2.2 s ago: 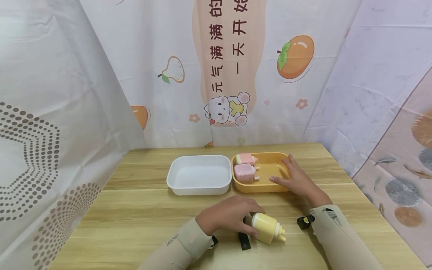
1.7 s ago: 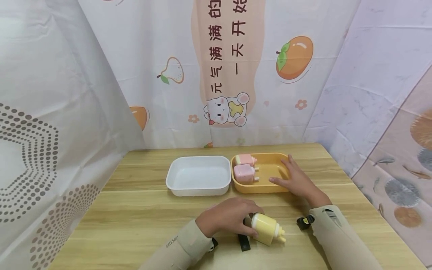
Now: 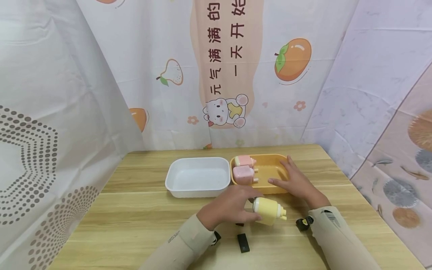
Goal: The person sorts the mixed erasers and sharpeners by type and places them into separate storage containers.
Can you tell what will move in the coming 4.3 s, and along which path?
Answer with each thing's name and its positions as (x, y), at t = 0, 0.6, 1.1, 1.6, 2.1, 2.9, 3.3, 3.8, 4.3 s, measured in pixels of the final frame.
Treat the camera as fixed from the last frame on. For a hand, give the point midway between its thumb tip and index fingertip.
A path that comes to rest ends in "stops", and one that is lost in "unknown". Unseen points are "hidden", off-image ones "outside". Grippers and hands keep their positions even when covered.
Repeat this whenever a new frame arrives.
yellow bottle-shaped sharpener: (269, 211) (268, 196) (267, 184) (268, 174) (267, 170) (266, 167) (267, 167) (267, 169) (266, 171)
left hand: (263, 211) (262, 198) (262, 188) (262, 178) (263, 173) stops

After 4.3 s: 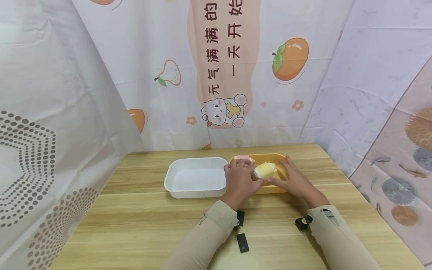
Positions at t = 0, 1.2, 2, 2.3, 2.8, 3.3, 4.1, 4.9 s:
left hand: (261, 171) (260, 181) (260, 175) (258, 171) (229, 163) (205, 165) (182, 171) (180, 173)

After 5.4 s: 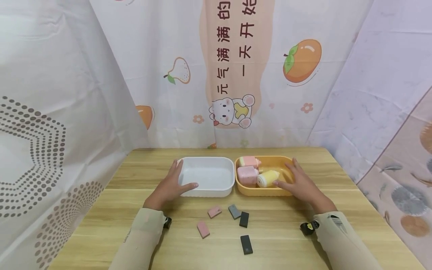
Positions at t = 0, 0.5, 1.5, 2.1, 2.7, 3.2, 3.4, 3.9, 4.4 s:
right hand: (281, 173) (280, 173) (265, 175) (245, 199) (247, 214) (246, 217) (246, 218) (248, 222) (248, 223)

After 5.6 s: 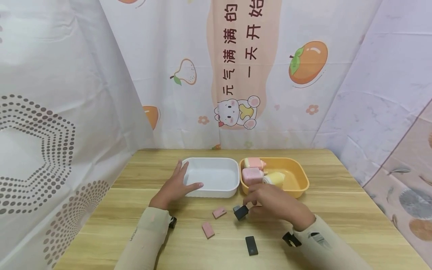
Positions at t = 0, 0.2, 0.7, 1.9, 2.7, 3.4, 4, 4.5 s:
black eraser: (241, 212) (239, 209) (234, 199) (230, 179) (230, 178) (230, 178) (232, 180) (233, 181)
right hand: (247, 212) (245, 209) (238, 200) (233, 182) stops

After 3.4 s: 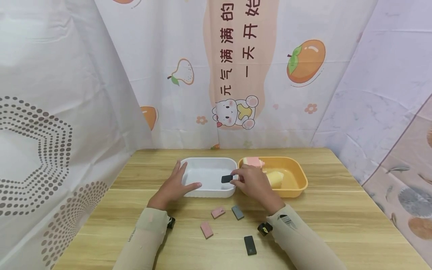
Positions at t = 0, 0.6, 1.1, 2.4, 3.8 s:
right hand: (229, 181) (229, 182) (230, 182) (231, 183) (226, 195)

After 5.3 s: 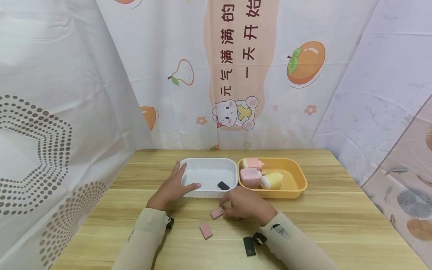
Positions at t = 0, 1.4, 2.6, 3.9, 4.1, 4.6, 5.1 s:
pink eraser: (217, 213) (217, 213) (214, 199) (220, 182) stops
right hand: (220, 213) (219, 214) (216, 200) (222, 186) stops

